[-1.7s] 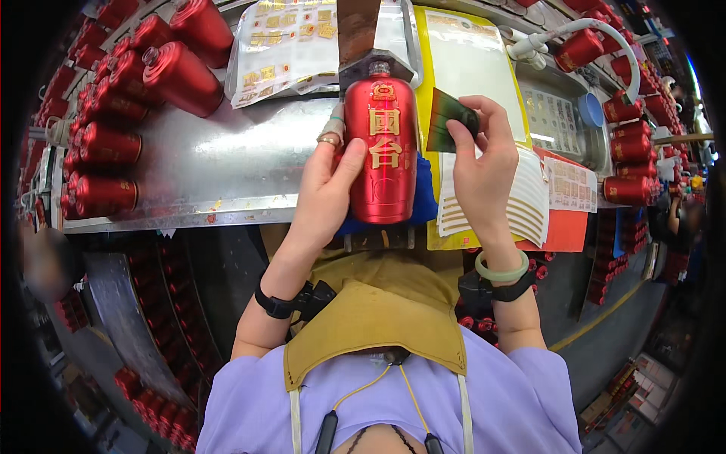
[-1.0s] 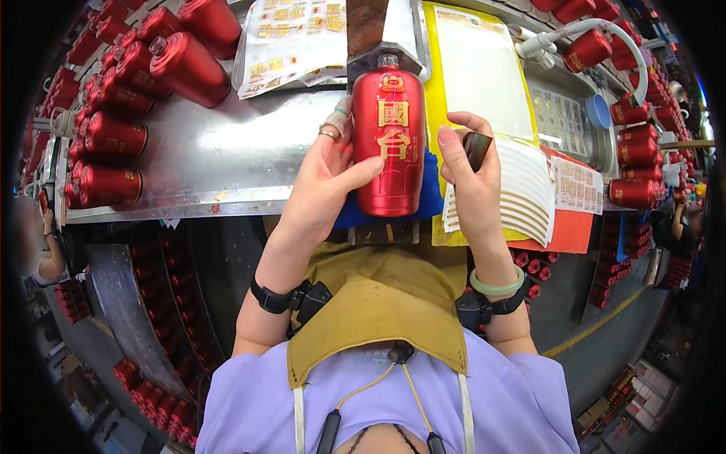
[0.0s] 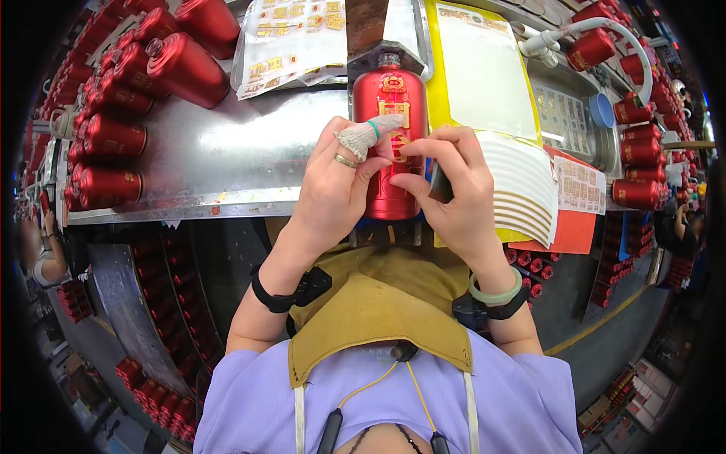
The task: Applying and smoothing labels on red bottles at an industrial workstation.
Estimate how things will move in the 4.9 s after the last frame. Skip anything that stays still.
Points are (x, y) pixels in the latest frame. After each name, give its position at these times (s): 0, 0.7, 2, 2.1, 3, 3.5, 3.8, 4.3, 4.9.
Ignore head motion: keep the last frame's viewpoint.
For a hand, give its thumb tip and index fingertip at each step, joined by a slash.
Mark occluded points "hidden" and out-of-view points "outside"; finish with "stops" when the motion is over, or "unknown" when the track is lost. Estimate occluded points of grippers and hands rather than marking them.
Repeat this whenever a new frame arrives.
dark green scraper card: (439, 182) (432, 186) (364, 244) (370, 230) (485, 82) (541, 111) (547, 81) (478, 194) (460, 177)
gold decal strip with green emblem: (468, 18) (468, 18) (468, 18) (468, 18) (482, 45) (506, 74) (517, 97) (399, 203) (394, 181)
left hand: (380, 162)/(389, 127) (375, 157)/(379, 125) (319, 141)/(339, 93) (357, 156)/(364, 97) (279, 130)/(284, 83) (259, 148)/(280, 94) (272, 109)/(339, 69) (367, 195)/(371, 159) (360, 174)/(349, 142)
right hand: (400, 175)/(412, 150) (405, 173)/(410, 156) (403, 222)/(379, 210) (406, 214)/(382, 198) (491, 89)/(489, 67) (526, 98)/(536, 111) (516, 82)/(522, 91) (433, 197)/(442, 193) (424, 176)/(432, 177)

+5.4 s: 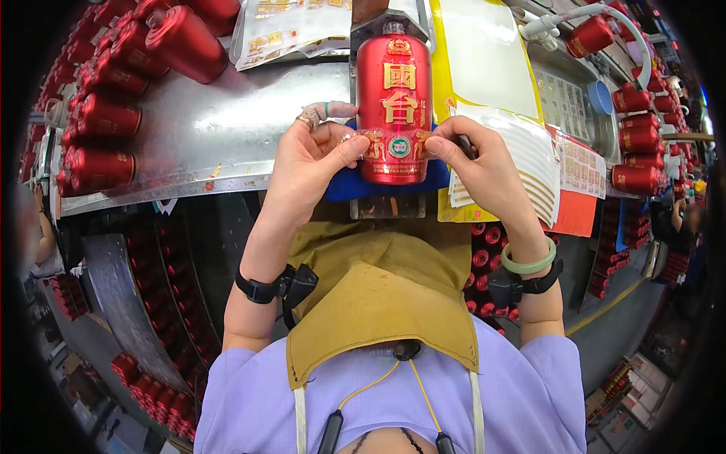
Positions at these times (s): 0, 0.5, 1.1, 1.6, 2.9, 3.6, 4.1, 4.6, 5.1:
dark green scraper card: (465, 146) (466, 146) (467, 146) (465, 148) (468, 143) (460, 140) (444, 147) (458, 143) (457, 149)
left hand: (365, 140)/(353, 112) (364, 140)/(352, 111) (367, 139)/(355, 111) (366, 142)/(354, 113) (382, 177)/(364, 116) (367, 177)/(351, 118) (387, 176)/(366, 105) (391, 173)/(357, 91) (374, 149)/(357, 91)
right hand: (429, 142)/(433, 145) (428, 143)/(434, 147) (429, 144)/(435, 146) (426, 145)/(434, 150) (416, 141)/(435, 103) (425, 143)/(431, 116) (468, 129)/(469, 110) (468, 131)/(462, 113) (413, 152)/(430, 135)

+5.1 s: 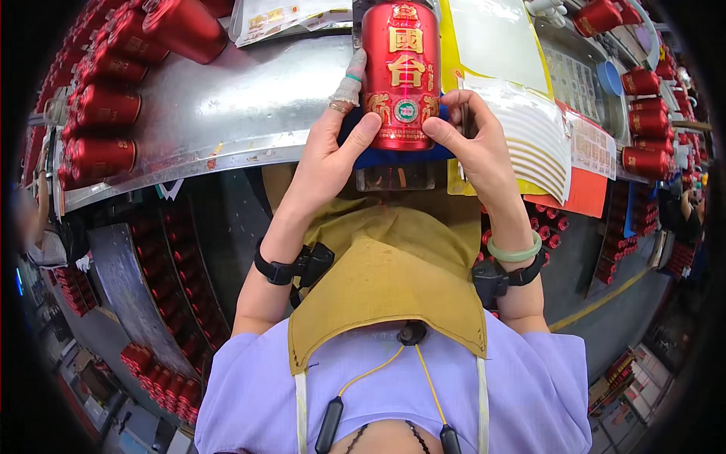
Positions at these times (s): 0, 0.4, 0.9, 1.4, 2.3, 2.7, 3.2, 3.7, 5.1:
dark green scraper card: (466, 119) (468, 121) (470, 119) (450, 119) (459, 138) (453, 137) (441, 136) (503, 79) (415, 36)
left hand: (379, 118)/(361, 61) (382, 119)/(363, 64) (377, 115)/(364, 67) (345, 105)/(359, 61) (409, 152)/(363, 65) (424, 108)/(373, 50) (380, 92)/(390, 75) (410, 158)/(414, 99) (401, 146)/(342, 73)
right hand: (420, 122)/(438, 106) (423, 128)/(440, 105) (476, 107)/(466, 78) (464, 129)/(463, 115) (466, 128)/(473, 107) (458, 127)/(465, 107) (446, 121)/(453, 103) (512, 69)/(515, 42) (430, 43)/(424, 24)

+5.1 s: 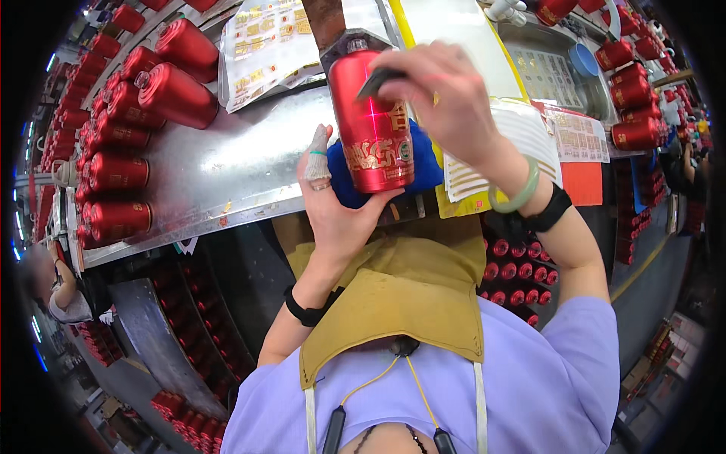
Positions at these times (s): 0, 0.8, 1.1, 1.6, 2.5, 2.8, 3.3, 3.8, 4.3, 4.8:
dark green scraper card: (378, 83) (385, 101) (438, 64) (449, 85) (444, 103) (395, 133) (399, 121) (403, 108) (470, 103) (396, 174)
left hand: (390, 182)/(323, 127) (377, 184)/(330, 130) (383, 185)/(335, 127) (378, 185)/(372, 152) (385, 187)/(375, 158) (380, 183)/(341, 141) (390, 179)/(345, 133) (370, 185)/(336, 139) (404, 193)/(405, 137) (383, 181)/(340, 134)
right hand: (393, 86)/(383, 71) (407, 117)/(394, 110) (433, 67)/(438, 47) (445, 83)/(452, 65) (447, 104)/(450, 89) (409, 136)/(403, 125) (397, 187)/(383, 187) (412, 108)/(410, 100) (471, 98)/(484, 82) (415, 169)/(404, 161)

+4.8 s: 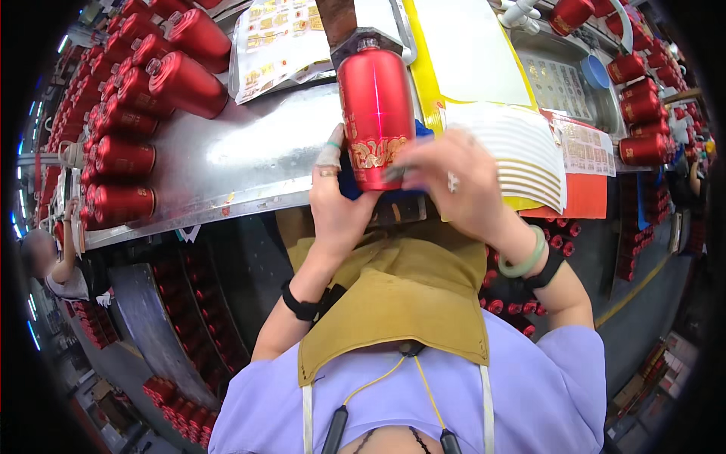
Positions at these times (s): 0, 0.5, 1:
dark green scraper card: (397, 173) (404, 150) (462, 132)
right hand: (417, 169)/(406, 160) (422, 169)/(407, 163) (468, 122)/(466, 100)

